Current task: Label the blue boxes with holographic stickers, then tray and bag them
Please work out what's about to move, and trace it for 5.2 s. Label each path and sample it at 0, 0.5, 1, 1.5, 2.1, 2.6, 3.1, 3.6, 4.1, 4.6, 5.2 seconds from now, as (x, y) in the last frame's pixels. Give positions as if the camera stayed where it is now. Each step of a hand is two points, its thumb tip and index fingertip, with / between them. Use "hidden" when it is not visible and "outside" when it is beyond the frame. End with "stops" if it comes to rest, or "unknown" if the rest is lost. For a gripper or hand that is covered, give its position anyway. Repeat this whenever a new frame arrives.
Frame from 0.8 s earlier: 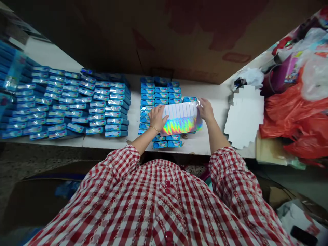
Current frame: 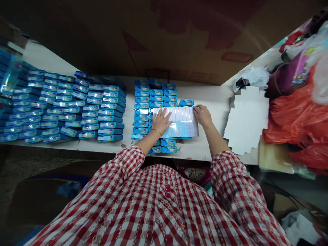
holographic sticker sheet: (177, 122) (178, 122) (175, 123) (175, 122) (175, 122) (175, 122) (178, 122) (182, 120) (172, 127) (150, 128) (159, 131)
holographic sticker strip: hidden (197, 111) (177, 121) (136, 127) (139, 122) (140, 124) hidden hidden hidden hidden hidden
right hand: (195, 110)/(193, 107) (196, 112)/(195, 112) (184, 122)/(187, 123) (140, 125)/(143, 127) (143, 122)/(144, 124) (147, 129)/(145, 124) (198, 124)/(203, 118) (207, 126)/(209, 120) (205, 133)/(207, 128) (150, 131)/(148, 125) (194, 135)/(193, 134)

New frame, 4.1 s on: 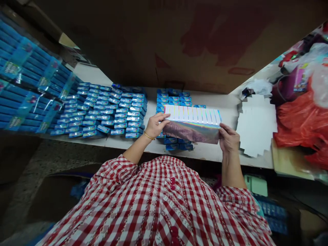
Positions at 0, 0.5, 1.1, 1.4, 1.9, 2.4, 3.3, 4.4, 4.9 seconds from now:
holographic sticker sheet: (192, 124) (177, 122) (184, 124) (204, 135) (202, 132) (202, 133) (198, 133) stops
holographic sticker strip: hidden hidden hidden hidden hidden hidden (166, 122) (158, 130) (158, 130)
left hand: (170, 121)/(171, 116) (172, 127)/(173, 118) (165, 111)/(163, 113) (178, 105)/(176, 112) (190, 113)/(190, 116) (186, 117)/(186, 120) (159, 115)/(165, 119) (154, 129)/(152, 125) (152, 131)/(156, 129)
right hand: (221, 128)/(221, 125) (178, 124)/(175, 120) (215, 126)/(212, 127) (248, 112)/(246, 115) (190, 115)/(186, 112) (186, 121)/(183, 117) (167, 123)/(169, 125) (161, 128)/(162, 130) (164, 134)/(161, 130)

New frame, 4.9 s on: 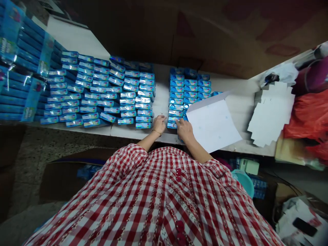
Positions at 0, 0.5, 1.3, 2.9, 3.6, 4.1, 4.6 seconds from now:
holographic sticker sheet: (213, 123) (210, 123) (219, 124) (215, 119) (216, 125) (217, 126) (216, 122)
holographic sticker strip: hidden hidden (207, 113) (173, 108) hidden hidden hidden
left hand: (164, 121)/(169, 119) (197, 104)/(194, 111) (202, 109)/(199, 113) (165, 109)/(169, 105) (201, 112)/(201, 109) (203, 112)/(204, 107) (181, 98)/(184, 99)
right hand: (179, 125)/(175, 120) (213, 113)/(210, 113) (213, 115)/(210, 116) (180, 113)/(176, 108) (215, 119)/(209, 115) (212, 113)/(208, 112) (200, 98)/(198, 102)

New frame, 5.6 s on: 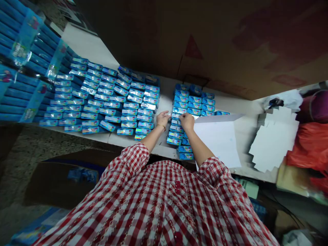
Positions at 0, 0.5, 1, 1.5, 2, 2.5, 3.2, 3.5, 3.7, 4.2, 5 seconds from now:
holographic sticker sheet: (217, 141) (217, 141) (211, 142) (213, 146) (218, 148) (216, 146) (220, 138) (220, 138) (220, 138) (220, 138) (222, 145)
holographic sticker strip: hidden hidden hidden hidden hidden (217, 129) (177, 111) (177, 110) (176, 110) (180, 111) hidden
left hand: (170, 115)/(169, 111) (168, 118)/(170, 113) (168, 113)/(170, 113) (205, 132)/(206, 130) (209, 135)/(207, 126) (201, 125)/(202, 122) (173, 112)/(172, 105) (171, 109)/(171, 104) (172, 109)/(171, 105) (171, 112)/(174, 109) (206, 130)/(205, 129)
right hand: (181, 116)/(180, 117) (187, 121)/(183, 115) (220, 117)/(218, 109) (217, 142)/(211, 137) (209, 134)/(204, 130) (223, 131)/(219, 130) (185, 112)/(182, 113) (184, 111)/(181, 112) (183, 111)/(181, 111) (191, 116)/(186, 110) (216, 140)/(210, 135)

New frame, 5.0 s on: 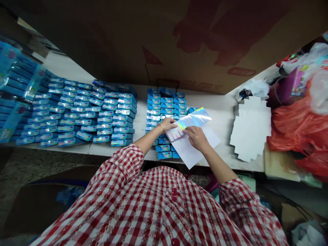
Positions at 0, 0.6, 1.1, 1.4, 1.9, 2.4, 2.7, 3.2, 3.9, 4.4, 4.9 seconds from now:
holographic sticker sheet: (192, 137) (191, 138) (180, 130) (180, 130) (180, 130) (180, 130) (182, 134) (192, 134) (189, 137) (182, 137) (182, 137)
holographic sticker strip: hidden hidden (162, 113) (151, 109) (152, 107) (152, 110) hidden hidden hidden hidden hidden
holographic sticker strip: hidden hidden hidden hidden hidden hidden hidden hidden hidden (161, 107) (151, 101)
left hand: (178, 126)/(177, 125) (175, 125)/(176, 125) (153, 112)/(159, 111) (147, 109)/(145, 106) (146, 106)/(145, 101) (145, 112)/(150, 108) (154, 109)/(157, 106) (183, 125)/(181, 125) (177, 125)/(175, 126) (159, 111)/(160, 108) (147, 102)/(144, 97)
right hand: (188, 134)/(182, 130) (181, 125)/(181, 127) (169, 110)/(170, 112) (156, 107)/(158, 110) (157, 105)/(157, 107) (158, 109)/(155, 107) (173, 110)/(170, 109) (183, 131)/(180, 132) (181, 124)/(179, 125) (166, 103)/(166, 104) unknown

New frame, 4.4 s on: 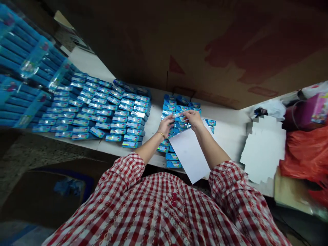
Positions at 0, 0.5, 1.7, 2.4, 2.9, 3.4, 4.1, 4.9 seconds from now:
holographic sticker strip: (178, 115) (168, 108) (171, 113) hidden hidden hidden hidden hidden
holographic sticker strip: hidden hidden hidden hidden (194, 126) (168, 106) (168, 103) hidden
left hand: (174, 119)/(175, 116) (163, 108)/(161, 103) (166, 112)/(170, 111) (194, 134)/(190, 135) (185, 132)/(184, 132) (164, 105)/(164, 104) (164, 101)/(164, 101) (183, 119)/(183, 120)

